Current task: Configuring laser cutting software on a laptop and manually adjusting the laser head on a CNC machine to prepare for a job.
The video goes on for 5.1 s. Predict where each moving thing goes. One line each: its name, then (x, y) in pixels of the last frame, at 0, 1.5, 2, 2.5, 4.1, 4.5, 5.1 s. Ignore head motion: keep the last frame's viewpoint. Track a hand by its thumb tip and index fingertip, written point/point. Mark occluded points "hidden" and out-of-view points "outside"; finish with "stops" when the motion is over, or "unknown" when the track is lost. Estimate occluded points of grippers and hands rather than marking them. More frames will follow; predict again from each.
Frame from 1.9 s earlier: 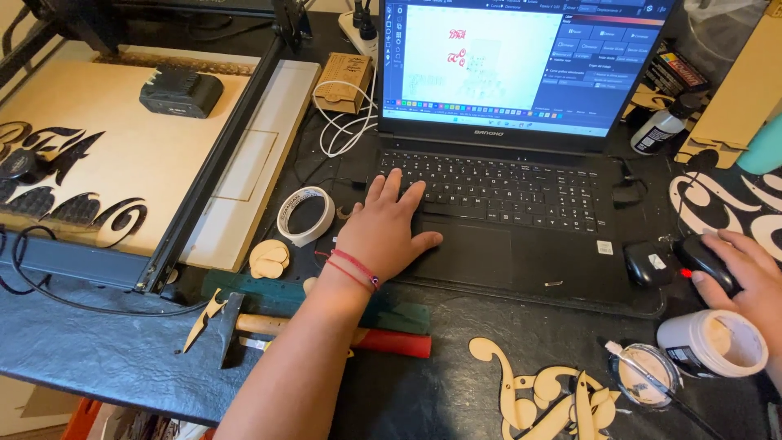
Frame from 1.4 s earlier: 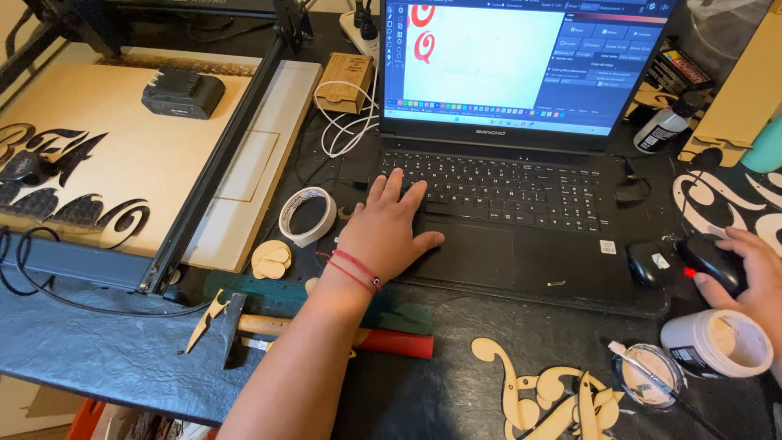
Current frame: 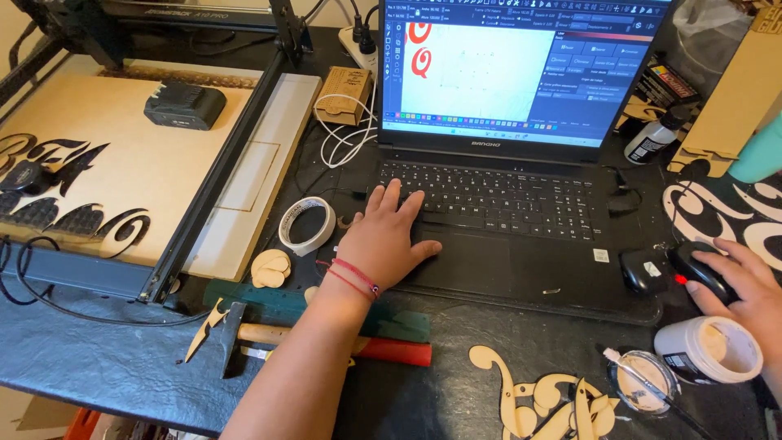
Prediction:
right hand: (694, 283)/(699, 255) (694, 284)/(703, 249) (698, 284)/(707, 243) (696, 284)/(706, 241) unknown

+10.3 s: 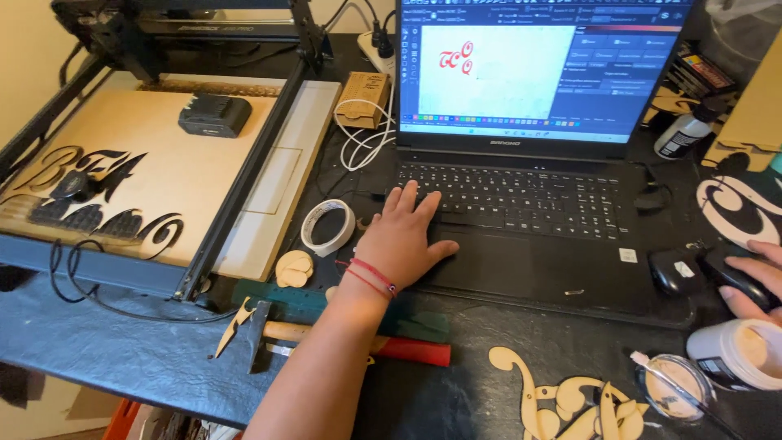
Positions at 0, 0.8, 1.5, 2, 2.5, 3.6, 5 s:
black wired computer mouse: (738, 274) (752, 278) stops

